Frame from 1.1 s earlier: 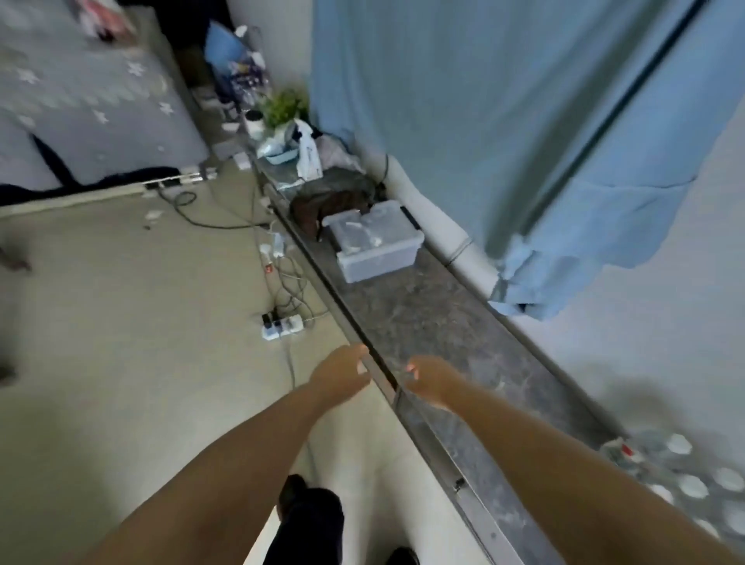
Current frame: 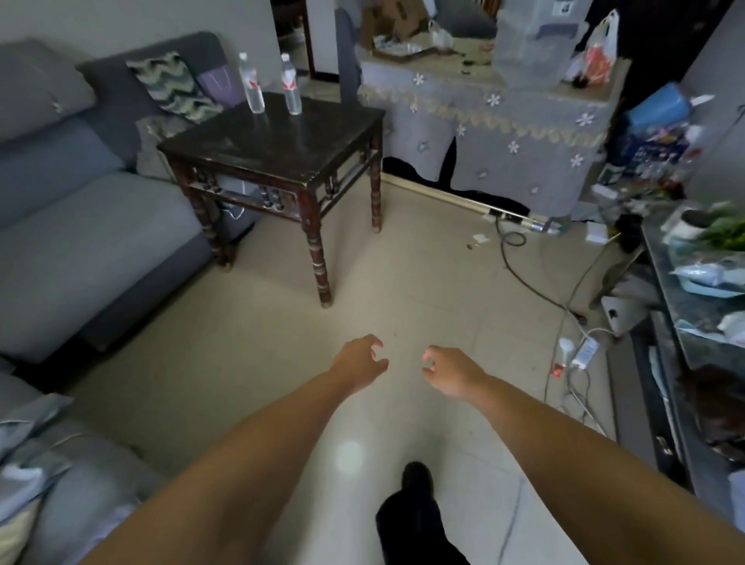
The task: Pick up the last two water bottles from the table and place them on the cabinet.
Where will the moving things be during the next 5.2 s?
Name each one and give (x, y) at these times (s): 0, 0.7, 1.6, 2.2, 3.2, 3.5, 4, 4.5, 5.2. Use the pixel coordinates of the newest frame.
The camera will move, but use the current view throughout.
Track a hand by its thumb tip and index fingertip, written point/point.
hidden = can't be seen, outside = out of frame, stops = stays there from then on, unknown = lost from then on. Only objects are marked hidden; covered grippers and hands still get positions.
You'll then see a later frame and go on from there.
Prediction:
clear water bottle with red label: (251, 85) (251, 85) (251, 85) (251, 85) (279, 87) (311, 92) (364, 155) (408, 251) (498, 444)
clear water bottle with red label: (291, 86) (291, 86) (291, 86) (291, 86) (308, 92) (336, 100) (371, 177) (394, 289) (450, 522)
left hand: (385, 362)/(379, 348) (306, 218)/(300, 217) (261, 118)/(257, 121) (257, 96)/(245, 96) (283, 90)/(284, 91) (315, 95)/(319, 96) (358, 158)/(370, 168) (396, 259)/(411, 269) (473, 456)/(496, 474)
right hand: (423, 367)/(425, 358) (340, 213)/(341, 215) (292, 119)/(293, 123) (284, 97)/(298, 91) (300, 91)/(316, 90) (328, 96)/(344, 99) (369, 167)/(382, 182) (403, 274)/(405, 300) (477, 498)/(470, 560)

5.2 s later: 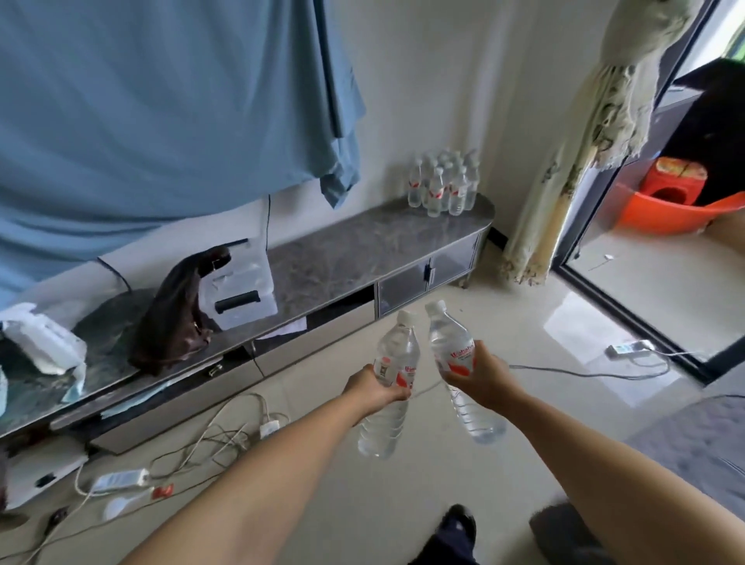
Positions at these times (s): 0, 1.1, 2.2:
clear water bottle with red label: (390, 386) (425, 178) (421, 186)
clear water bottle with red label: (462, 372) (469, 176) (453, 201)
left hand: (414, 393)/(400, 381) (434, 182)/(424, 185) (431, 196)/(423, 184)
right hand: (436, 367)/(460, 354) (457, 176)/(472, 178) (444, 203)/(456, 201)

